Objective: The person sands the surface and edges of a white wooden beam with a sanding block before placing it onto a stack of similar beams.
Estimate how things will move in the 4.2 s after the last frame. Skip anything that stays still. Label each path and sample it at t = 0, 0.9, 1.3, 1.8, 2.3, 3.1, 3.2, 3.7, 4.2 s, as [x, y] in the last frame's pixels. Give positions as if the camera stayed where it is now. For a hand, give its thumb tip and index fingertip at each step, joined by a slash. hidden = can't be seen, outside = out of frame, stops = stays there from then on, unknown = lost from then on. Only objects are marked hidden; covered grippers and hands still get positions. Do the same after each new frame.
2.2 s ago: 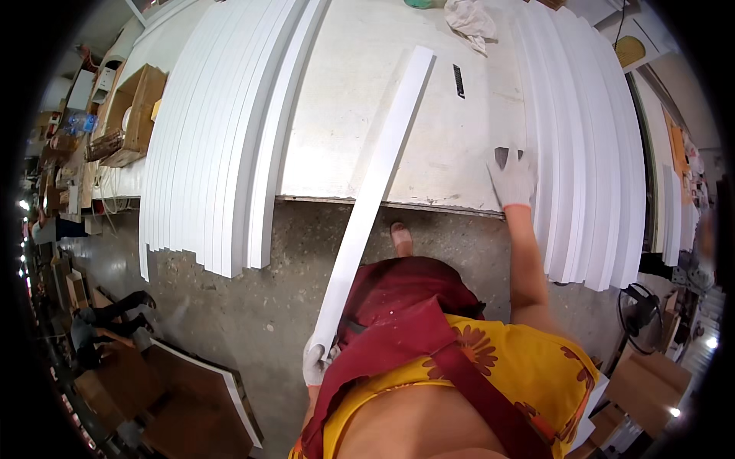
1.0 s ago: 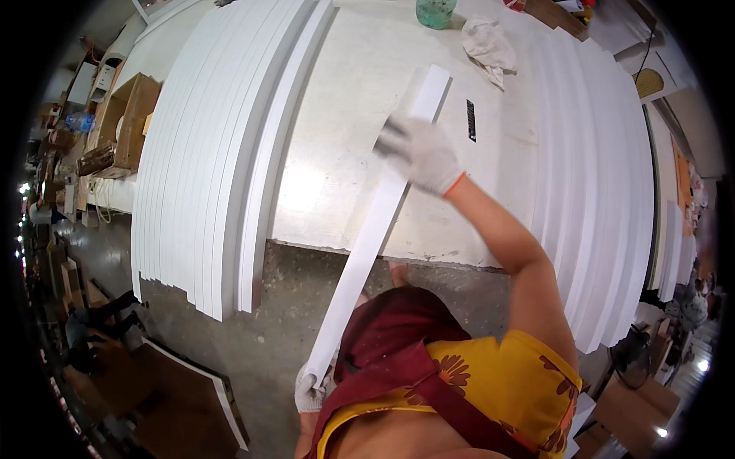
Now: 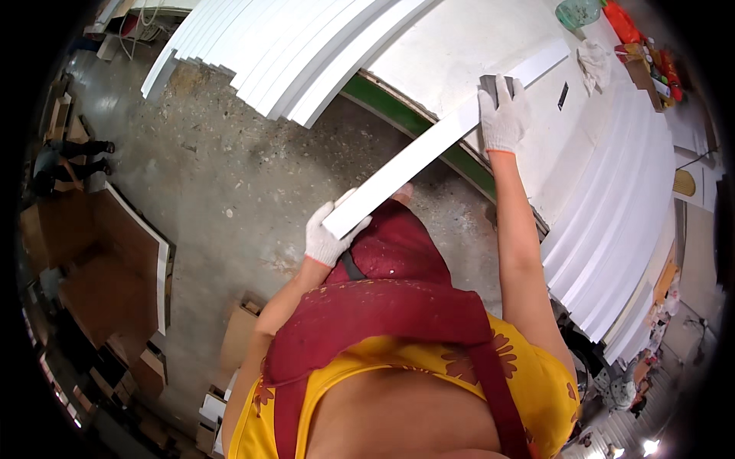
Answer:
white wooden beam: [434, 141] [438, 136] [422, 144] [427, 138] [441, 125] [433, 133] [434, 138] [436, 137] [419, 129]
gray sanding block: [496, 90] [356, 177] [323, 224] [370, 185] [389, 152] [354, 173] [313, 225] [315, 222] [526, 53]
left hand: [326, 201]/[353, 190] [343, 190]/[362, 179] [339, 196]/[363, 176] [337, 191]/[365, 176] [349, 192]/[369, 182] [348, 196]/[363, 188] [357, 202]/[364, 193] [342, 208]/[352, 194] [300, 251]/[301, 252]
right hand: [474, 94]/[480, 85] [360, 199]/[354, 187] [339, 235]/[324, 227] [375, 205]/[366, 194] [391, 170]/[387, 152] [362, 201]/[352, 181] [327, 238]/[311, 224] [319, 245]/[313, 233] [515, 60]/[521, 45]

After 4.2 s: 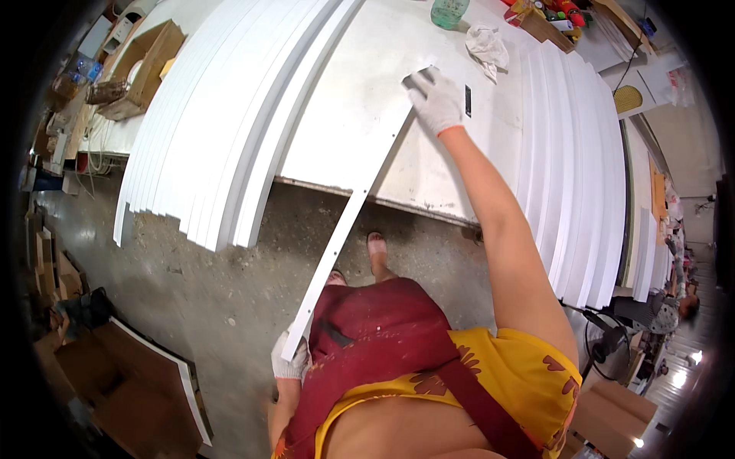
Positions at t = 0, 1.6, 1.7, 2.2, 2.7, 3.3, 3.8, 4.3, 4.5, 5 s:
gray sanding block: [418, 81] [429, 46] [425, 51] [429, 52] [434, 53] [382, 115] [427, 52] [419, 64] [418, 75] [422, 63]
left hand: [297, 340]/[299, 341] [285, 338]/[288, 350] [284, 339]/[288, 352] [303, 347]/[300, 343] [284, 336]/[290, 340] [275, 335]/[286, 330] [277, 335]/[290, 331] [277, 340]/[288, 335] [278, 341]/[289, 337] [268, 340]/[288, 335]
right hand: [411, 95]/[411, 76] [425, 51]/[428, 41] [417, 62]/[420, 46] [300, 352]/[287, 348] [428, 65]/[430, 49] [379, 128]/[373, 112] [423, 63]/[423, 53] [416, 76]/[413, 63] [418, 89]/[414, 73] [417, 76]/[415, 62]

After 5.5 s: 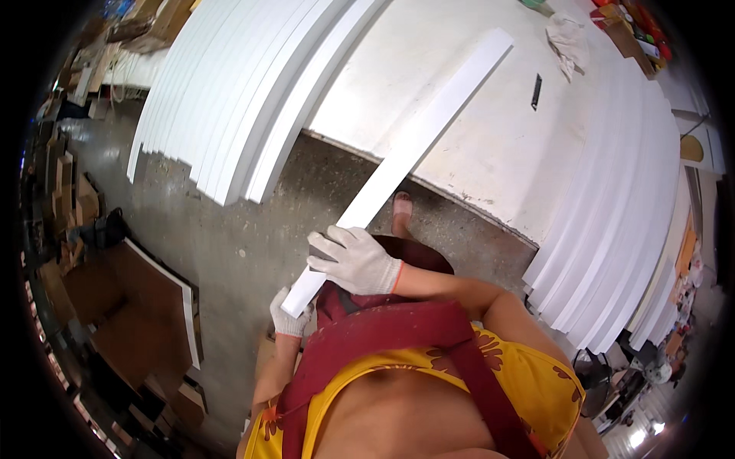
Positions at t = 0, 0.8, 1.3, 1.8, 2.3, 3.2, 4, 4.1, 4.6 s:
white wooden beam: [390, 172] [374, 198] [375, 185] [370, 200] [361, 209] [361, 202] [352, 215] [358, 209] [370, 192]
gray sanding block: [324, 250] [387, 151] [317, 218] [321, 250] [311, 267] [340, 227] [321, 274] [330, 260] [335, 247]
left hand: [281, 289]/[301, 282] [288, 275]/[312, 259] [291, 267]/[315, 248] [302, 263]/[320, 243] [308, 267]/[320, 249] [304, 263]/[317, 246] [299, 268]/[312, 250] [301, 265]/[317, 245] [293, 267]/[314, 245]
right hand: [332, 256]/[328, 246] [373, 176]/[369, 160] [318, 242]/[312, 236] [326, 269]/[310, 255] [324, 283]/[302, 271] [339, 252]/[325, 238] [338, 289]/[316, 283] [347, 279]/[324, 272] [348, 262]/[332, 258]

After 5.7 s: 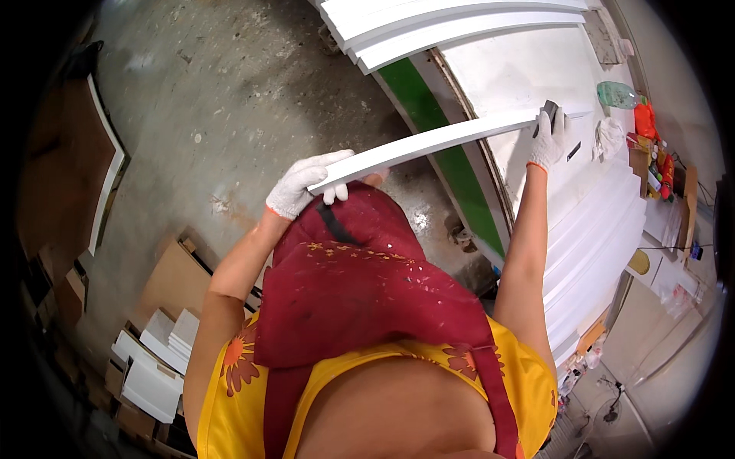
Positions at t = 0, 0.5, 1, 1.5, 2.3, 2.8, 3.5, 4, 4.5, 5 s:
white wooden beam: [448, 137] [438, 144] [453, 135] [452, 131] [443, 129] [437, 122] [433, 120] [430, 133] [472, 132] [460, 139]
gray sanding block: [549, 116] [288, 193] [498, 113] [589, 101] [467, 119] [585, 93] [504, 119] [559, 92] [434, 133] [312, 200]
left hand: [321, 171]/[348, 160] [326, 170]/[347, 160] [324, 176]/[333, 171] [290, 173]/[303, 172] [282, 179]/[294, 173] [284, 179]/[291, 169] [280, 182]/[289, 169] [302, 198]/[304, 189] [340, 170]/[360, 168] [348, 181]/[367, 169]
right hand: [539, 114]/[555, 109] [293, 219]/[283, 208] [481, 127]/[490, 104] [587, 101]/[592, 99] [463, 143]/[466, 130] [586, 95]/[587, 92] [494, 137]/[500, 115] [553, 96]/[556, 86] [433, 153]/[430, 151] [322, 229]/[308, 213]

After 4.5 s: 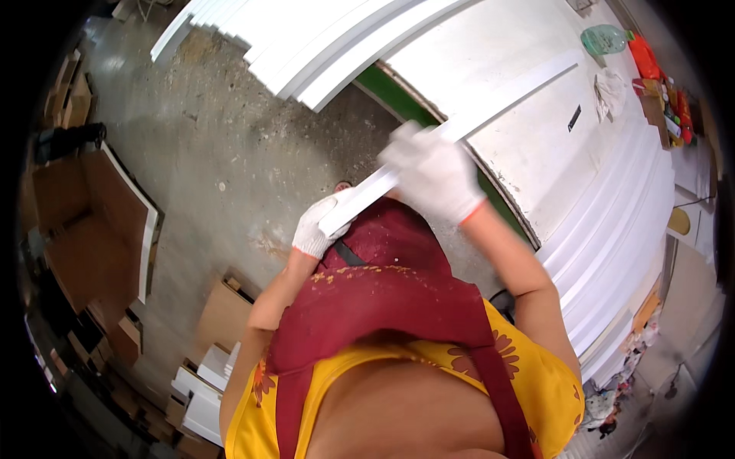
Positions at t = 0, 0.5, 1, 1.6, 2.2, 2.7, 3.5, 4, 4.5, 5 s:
white wooden beam: [451, 131] [433, 144] [440, 146] [442, 149] [430, 146] [417, 144] [419, 138] [417, 143] [430, 138] [434, 136]
gray sanding block: [399, 147] [302, 235] [478, 106] [569, 75] [377, 167] [451, 132] [506, 68] [549, 50] [350, 190] [315, 215]
left hand: [327, 201]/[348, 195] [335, 210]/[352, 195] [310, 219]/[330, 211] [279, 252]/[294, 249] [289, 253]/[294, 241] [273, 243]/[293, 239] [265, 238]/[285, 236] [267, 233]/[287, 230] [280, 217]/[305, 211] [328, 208]/[339, 194]
right hand: [402, 168]/[400, 166] [316, 259]/[300, 247] [474, 125]/[471, 103] [569, 75]/[571, 68] [372, 203]/[377, 192] [449, 158]/[447, 133] [502, 79]/[507, 62] [542, 51]/[548, 45] [356, 208]/[349, 196] [324, 225]/[318, 213]

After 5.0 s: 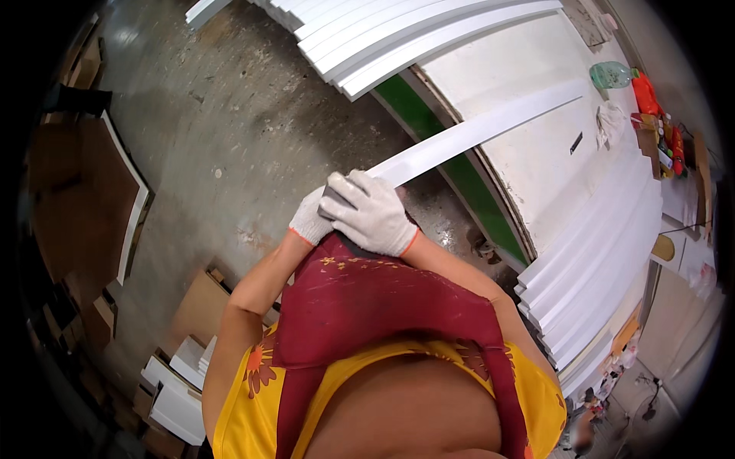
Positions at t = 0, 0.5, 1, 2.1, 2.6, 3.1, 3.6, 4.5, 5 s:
white wooden beam: [452, 141] [446, 139] [445, 141] [451, 142] [455, 133] [445, 143] [412, 151] [409, 142] [411, 134]
gray sanding block: [336, 201] [326, 200] [327, 199] [360, 188] [419, 139] [450, 134] [457, 120] [507, 77] [456, 95]
left hand: [344, 199]/[355, 187] [332, 188]/[345, 177] [330, 182]/[361, 177] [318, 178]/[354, 187] [354, 189]/[369, 183] [353, 188]/[373, 184] [279, 233]/[292, 237] [268, 232]/[276, 247] [277, 254]/[289, 246]
right hand: [344, 212]/[341, 199] [337, 220]/[326, 202] [335, 218]/[327, 206] [365, 202]/[355, 197] [419, 160]/[417, 144] [440, 153]/[443, 142] [449, 141]/[449, 124] [495, 85]/[499, 72] [445, 117]/[445, 98]

